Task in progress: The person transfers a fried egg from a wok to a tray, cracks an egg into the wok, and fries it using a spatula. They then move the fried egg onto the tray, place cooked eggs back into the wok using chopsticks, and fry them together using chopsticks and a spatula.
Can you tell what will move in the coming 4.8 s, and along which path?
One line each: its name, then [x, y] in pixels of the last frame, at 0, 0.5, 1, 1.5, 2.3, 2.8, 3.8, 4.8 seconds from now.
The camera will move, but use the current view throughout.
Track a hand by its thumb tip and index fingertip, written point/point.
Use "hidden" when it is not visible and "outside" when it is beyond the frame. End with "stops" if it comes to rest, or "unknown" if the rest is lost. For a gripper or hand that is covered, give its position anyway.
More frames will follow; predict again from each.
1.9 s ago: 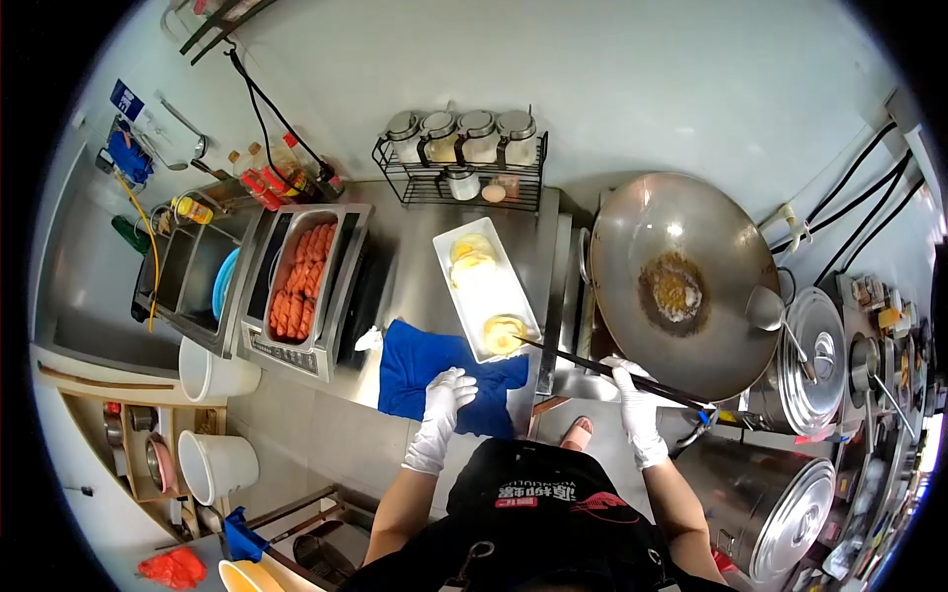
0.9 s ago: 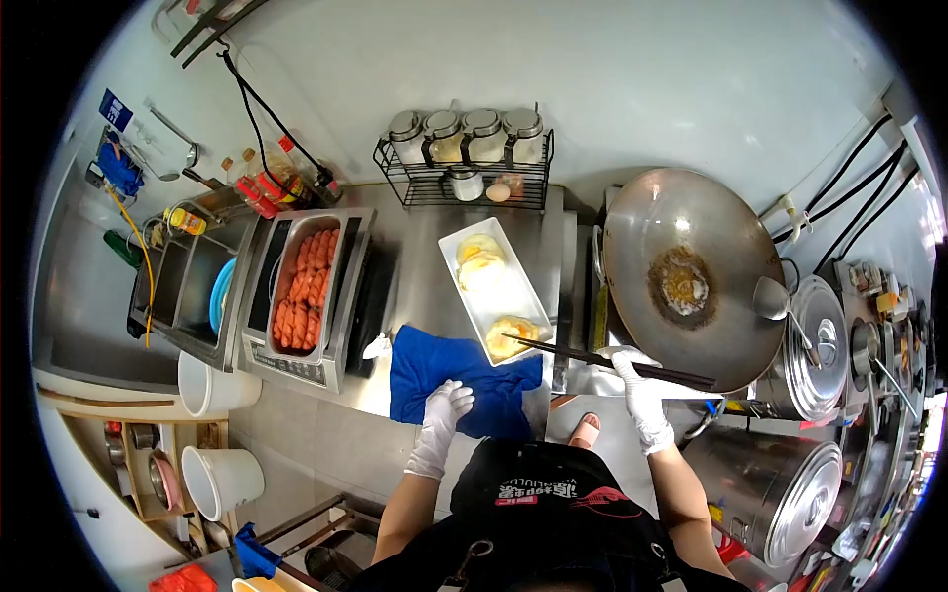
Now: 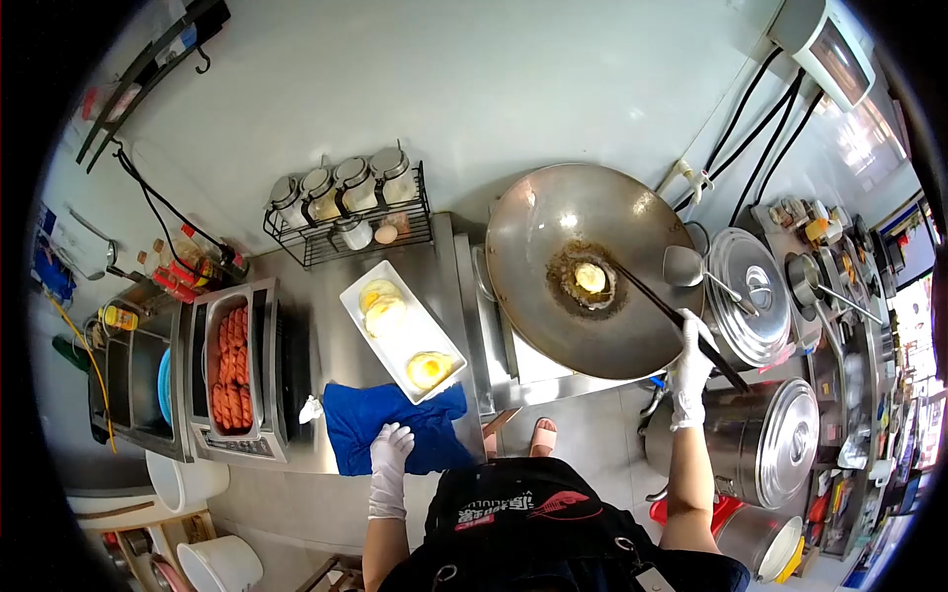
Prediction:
long black chopsticks: [677, 320] [529, 381] [508, 370] [498, 380] [669, 345] [625, 350] [493, 352] [474, 365]
fried egg: [430, 369] [430, 369] [423, 368] [411, 353] [597, 299] [608, 279] stops
fried egg: hidden hidden hidden [431, 366] [431, 366] [431, 366] [412, 371] [395, 340]
left hand: [384, 424]/[397, 424] [391, 416]/[397, 414] [406, 401]/[411, 399] [400, 405]/[407, 403] [387, 411]/[395, 407] [387, 422]/[394, 415] [411, 398]/[409, 391] [403, 396]/[401, 389]
right hand: [691, 320]/[685, 314] [533, 384]/[527, 376] [508, 368]/[503, 366] [497, 381]/[494, 379] [670, 341]/[668, 339] [666, 355]/[651, 352] [491, 346]/[486, 346] [484, 358]/[475, 359]

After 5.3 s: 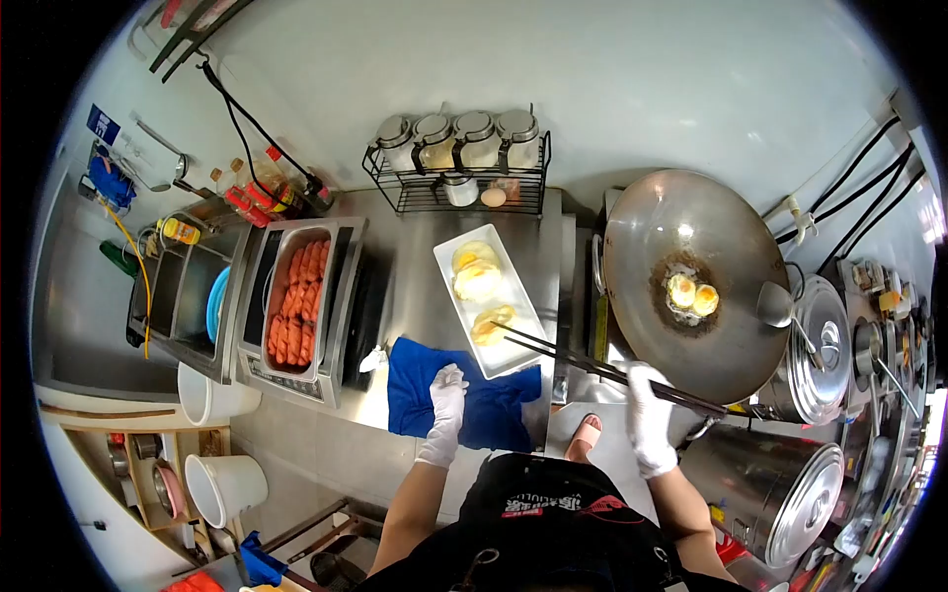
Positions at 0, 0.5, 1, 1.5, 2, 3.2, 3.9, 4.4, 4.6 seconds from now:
long black chopsticks: [615, 373] [754, 395] [776, 408] [777, 462] [557, 357] [558, 343] stops
fried egg: [492, 324] [686, 330] [689, 318] stops
white rectangular tray: [490, 300] [490, 300] [490, 300] [508, 324] [506, 301] [490, 323] [494, 317] [496, 313] [501, 305]
crumpled white paper towel: [373, 358] [377, 356] [478, 312] [523, 344] [519, 320] [524, 362] [507, 357] stops
left hand: [457, 371]/[458, 365] [384, 366]/[376, 351] [482, 320]/[481, 312] [527, 353]/[532, 347] [527, 335]/[528, 323] [521, 370]/[522, 366] [507, 369]/[510, 368] [518, 343]/[515, 351] [516, 364]/[511, 370]
right hand: [633, 369]/[623, 370] [775, 399]/[768, 393] [805, 419]/[791, 408] [791, 444]/[767, 443] [558, 368]/[564, 360] [554, 351]/[558, 351] [558, 355]/[559, 357] [553, 352]/[556, 355] [551, 350]/[555, 355]

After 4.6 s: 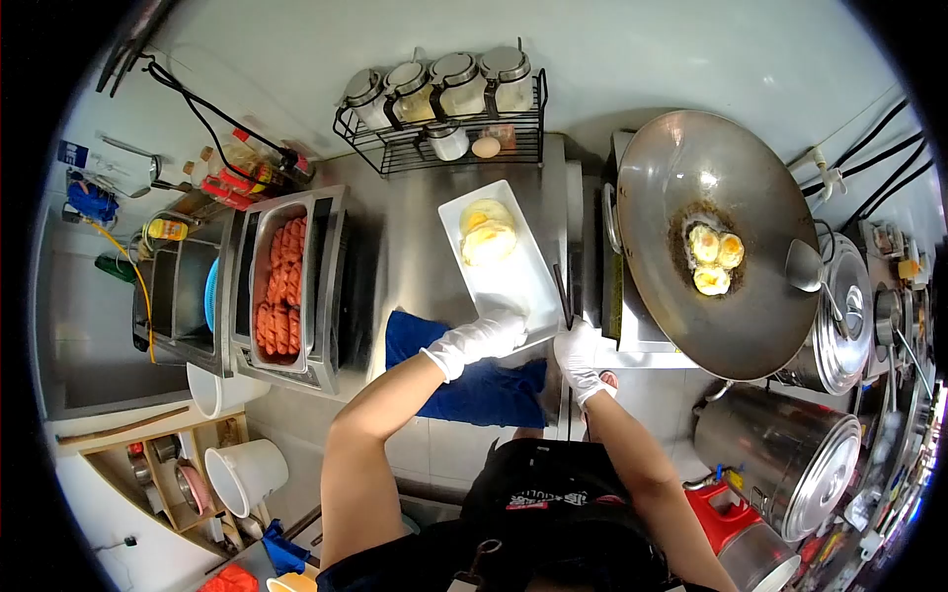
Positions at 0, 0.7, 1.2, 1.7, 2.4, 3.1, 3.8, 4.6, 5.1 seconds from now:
long black chopsticks: [569, 314] [568, 313] [569, 317] [567, 313] [878, 524] [826, 330] [826, 355] [781, 344] [779, 350]
fried egg: [729, 250] [729, 250] [729, 250] [729, 250] [729, 250] [729, 250] [729, 250] [782, 276] [812, 290]
crumpled white paper towel: [514, 320] [521, 305] [538, 320] [423, 335] [392, 340] [422, 362] stops
left hand: [523, 332]/[518, 340] [525, 317]/[526, 318] [546, 332]/[539, 333] [434, 347]/[435, 340] [428, 351]/[413, 335] [512, 410]/[506, 400] [544, 426]/[538, 417] [539, 425]/[534, 415] [541, 412]/[535, 405]
right hand: [561, 315]/[566, 321] [560, 316]/[565, 323] [561, 313]/[565, 323] [560, 314]/[567, 320] [887, 488]/[881, 467] [810, 313]/[807, 307] [821, 344]/[816, 330] [771, 350]/[775, 336] [775, 351]/[770, 346]

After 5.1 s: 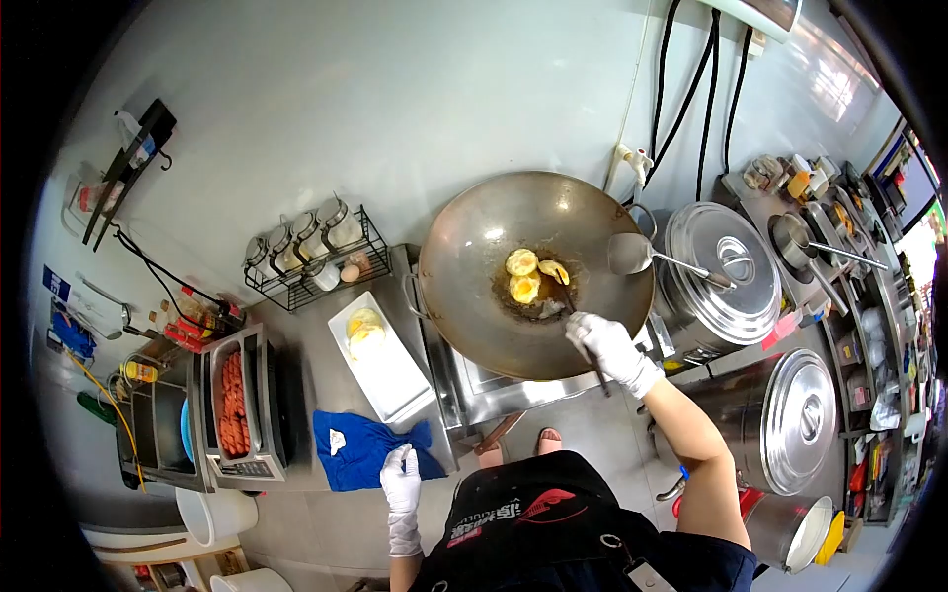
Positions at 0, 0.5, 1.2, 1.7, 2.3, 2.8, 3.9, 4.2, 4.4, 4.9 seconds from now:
long black chopsticks: [584, 334] [638, 307] [555, 331] [563, 307] [577, 316] [612, 266] [646, 285] [638, 312] [602, 323] [627, 297]
fried egg: [521, 262] [521, 262] [521, 262] [521, 262] [521, 262] [532, 265] [577, 260] [560, 274] [554, 270] [571, 255]
fried egg: [554, 271] [530, 297] stops
fried egg: [524, 287] [524, 287] [513, 264] [542, 258] [545, 260] [529, 264] stops
right hand: [577, 337]/[574, 335] [625, 299]/[627, 295] [554, 353]/[545, 337] [560, 320]/[553, 308] [571, 310]/[564, 302] [623, 257]/[616, 257] [644, 273]/[638, 272] [621, 304]/[623, 298] [589, 335]/[589, 321] [622, 294]/[622, 287]

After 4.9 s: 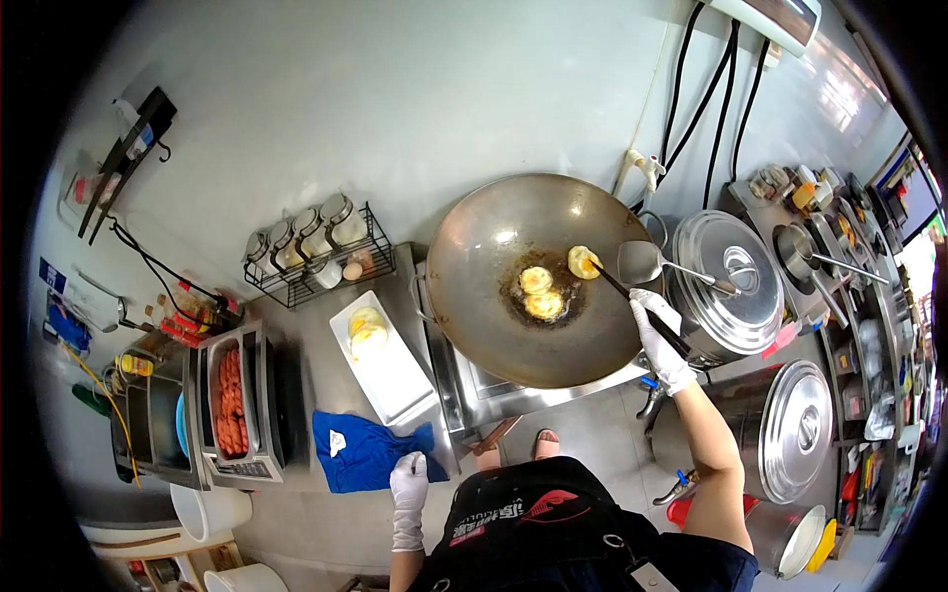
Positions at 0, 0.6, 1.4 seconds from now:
long black chopsticks: [640, 308] [611, 318] [623, 264]
fried egg: [584, 262] [563, 279] [563, 279]
fried egg: [536, 280] [527, 280] [547, 252]
right hand: [635, 304]/[635, 297] [607, 319]/[605, 311] [622, 254]/[620, 250]

